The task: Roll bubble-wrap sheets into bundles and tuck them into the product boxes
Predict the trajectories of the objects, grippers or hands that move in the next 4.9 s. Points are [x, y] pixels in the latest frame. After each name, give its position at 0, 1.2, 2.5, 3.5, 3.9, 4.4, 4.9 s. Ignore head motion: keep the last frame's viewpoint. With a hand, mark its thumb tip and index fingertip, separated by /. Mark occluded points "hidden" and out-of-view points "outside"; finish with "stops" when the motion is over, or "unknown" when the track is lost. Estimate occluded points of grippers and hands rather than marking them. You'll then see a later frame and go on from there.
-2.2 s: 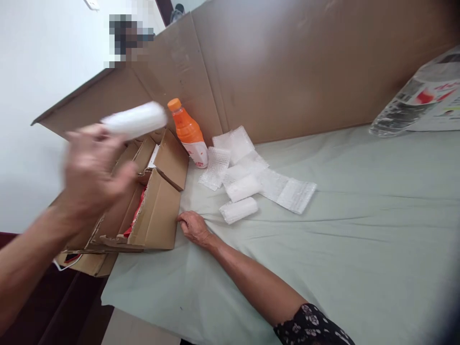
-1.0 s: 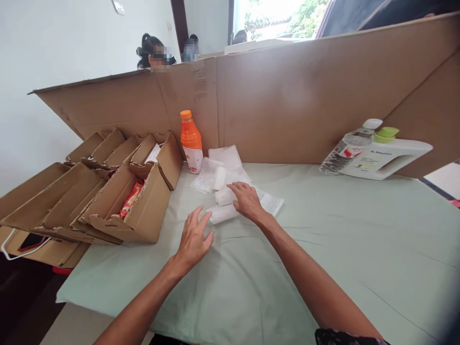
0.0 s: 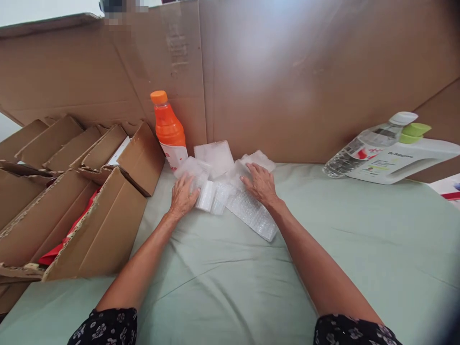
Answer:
cardboard box with red snack packets: [83, 228] [83, 228] [83, 228] [83, 228] [65, 234] outside [163, 300]
long bubble-wrap sheet: [253, 214] [284, 192] [222, 172] [210, 172] stops
curled bubble-wrap sheet: [255, 165] [239, 157] stops
curled bubble-wrap sheet: [193, 172] [196, 176] [200, 163] hidden hidden hidden hidden
curled bubble-wrap sheet: [212, 197] [212, 197] [189, 183] [188, 193] stops
left hand: [197, 190]/[194, 178] [202, 192]/[198, 185] [197, 191]/[197, 183] [169, 248]/[175, 238] [69, 256]/[76, 246] outside unknown
right hand: [243, 178]/[245, 167] [296, 167]/[295, 170] [240, 165]/[241, 160] [250, 233]/[248, 223] [250, 231]/[249, 221] [242, 264]/[236, 255] [235, 311]/[223, 278]

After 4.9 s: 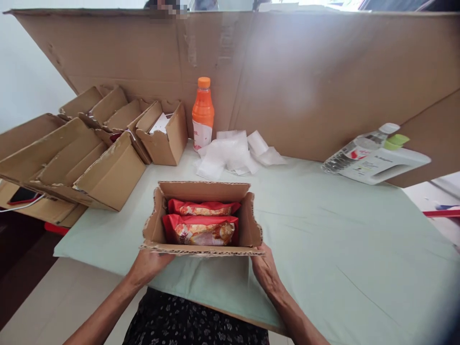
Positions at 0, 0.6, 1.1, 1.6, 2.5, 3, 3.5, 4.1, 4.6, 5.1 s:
cardboard box with red snack packets: [203, 220] [248, 195] [243, 195] [239, 195] [238, 181] [239, 175] stops
long bubble-wrap sheet: [230, 153] [230, 153] [234, 149] [245, 169] [277, 223] [297, 254] [288, 259] [271, 249] [269, 246] [265, 248]
right hand: [247, 236]/[237, 223] [281, 182]/[275, 177] [240, 136]/[239, 136] unknown

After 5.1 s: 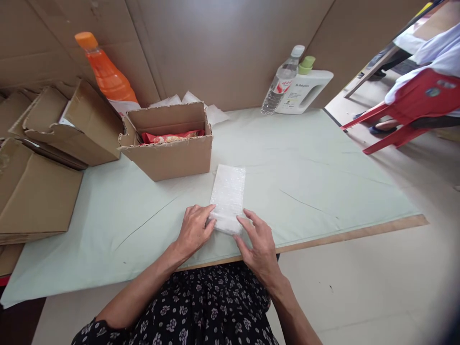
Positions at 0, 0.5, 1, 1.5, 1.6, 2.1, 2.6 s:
long bubble-wrap sheet: [227, 199] [219, 208] [210, 221] [205, 225] [204, 225] [218, 212] [201, 145]
left hand: [212, 219]/[216, 207] [206, 224]/[211, 209] [199, 229]/[203, 215] [196, 229]/[187, 203] [197, 229]/[188, 203] [172, 208]/[170, 184] [145, 166]/[150, 163]
right hand: [237, 231]/[232, 216] [228, 235]/[220, 222] [220, 237]/[213, 224] [207, 234]/[205, 223] [208, 235]/[206, 222] [211, 210]/[209, 202] [199, 131]/[200, 135]

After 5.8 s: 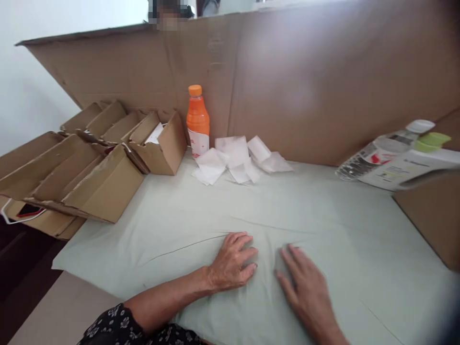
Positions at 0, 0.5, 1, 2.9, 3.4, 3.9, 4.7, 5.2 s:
cardboard box with white product carton: [160, 144] [161, 143] [150, 193] [240, 187] stops
curled bubble-wrap sheet: [259, 149] [259, 149] [259, 149] [268, 144] [341, 254] [238, 251] [249, 288] [254, 298]
left hand: [253, 262]/[257, 250] [162, 146]/[161, 141] [131, 226]/[131, 224] unknown
right hand: [280, 272]/[279, 251] [233, 295]/[227, 275] [239, 293]/[233, 277] [275, 149]/[275, 153] [374, 265]/[359, 271] [268, 257]/[265, 259] [315, 283]/[313, 268] [282, 259]/[277, 246]

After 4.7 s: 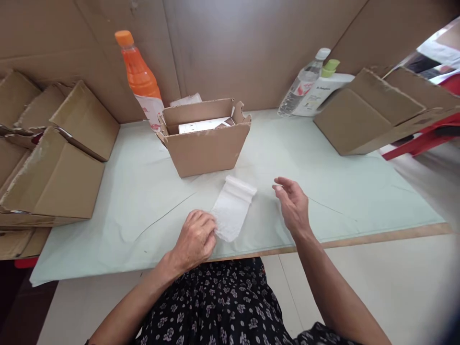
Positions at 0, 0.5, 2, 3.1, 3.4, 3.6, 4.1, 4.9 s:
curled bubble-wrap sheet: [232, 208] [237, 216] [238, 206] [223, 231] [223, 230] [224, 229] [231, 207] [190, 137]
left hand: [210, 229]/[218, 231] [213, 252]/[217, 257] [229, 224]/[233, 211] [218, 227]/[206, 206] [218, 226]/[209, 205] [216, 221]/[210, 203] [206, 202]/[203, 186] [190, 179]/[175, 157]
right hand: [274, 188]/[272, 181] [252, 187]/[247, 180] [249, 238]/[243, 230] [234, 235]/[228, 229] [236, 233]/[240, 208] [234, 230]/[232, 223] [239, 204]/[239, 191] [172, 113]/[174, 115]

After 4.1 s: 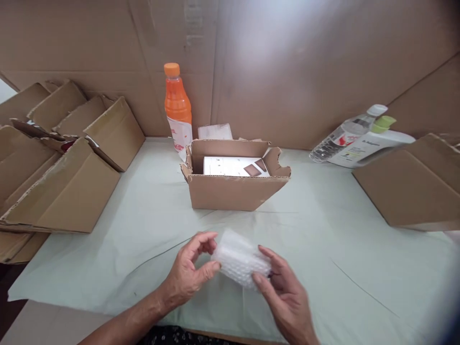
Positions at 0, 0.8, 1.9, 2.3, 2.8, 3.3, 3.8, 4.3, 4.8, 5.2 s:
cardboard box with white product carton: [234, 176] [228, 181] [229, 176] [223, 180] [326, 262] [327, 265] outside outside hidden hidden
curled bubble-wrap sheet: [241, 259] [210, 167] [208, 167] [260, 207] [260, 207] [260, 207] hidden hidden hidden hidden
left hand: [215, 258]/[214, 234] [200, 214]/[190, 189] [200, 215]/[191, 190] [198, 207]/[186, 183] [248, 256]/[249, 225] [271, 264]/[264, 229] [261, 270]/[266, 249] [263, 272]/[274, 260] [251, 296]/[261, 279] [61, 185]/[54, 164]
right hand: [256, 271]/[255, 249] [198, 147]/[200, 148] [206, 155]/[201, 157] [264, 203]/[269, 184] [346, 327]/[361, 317] unknown

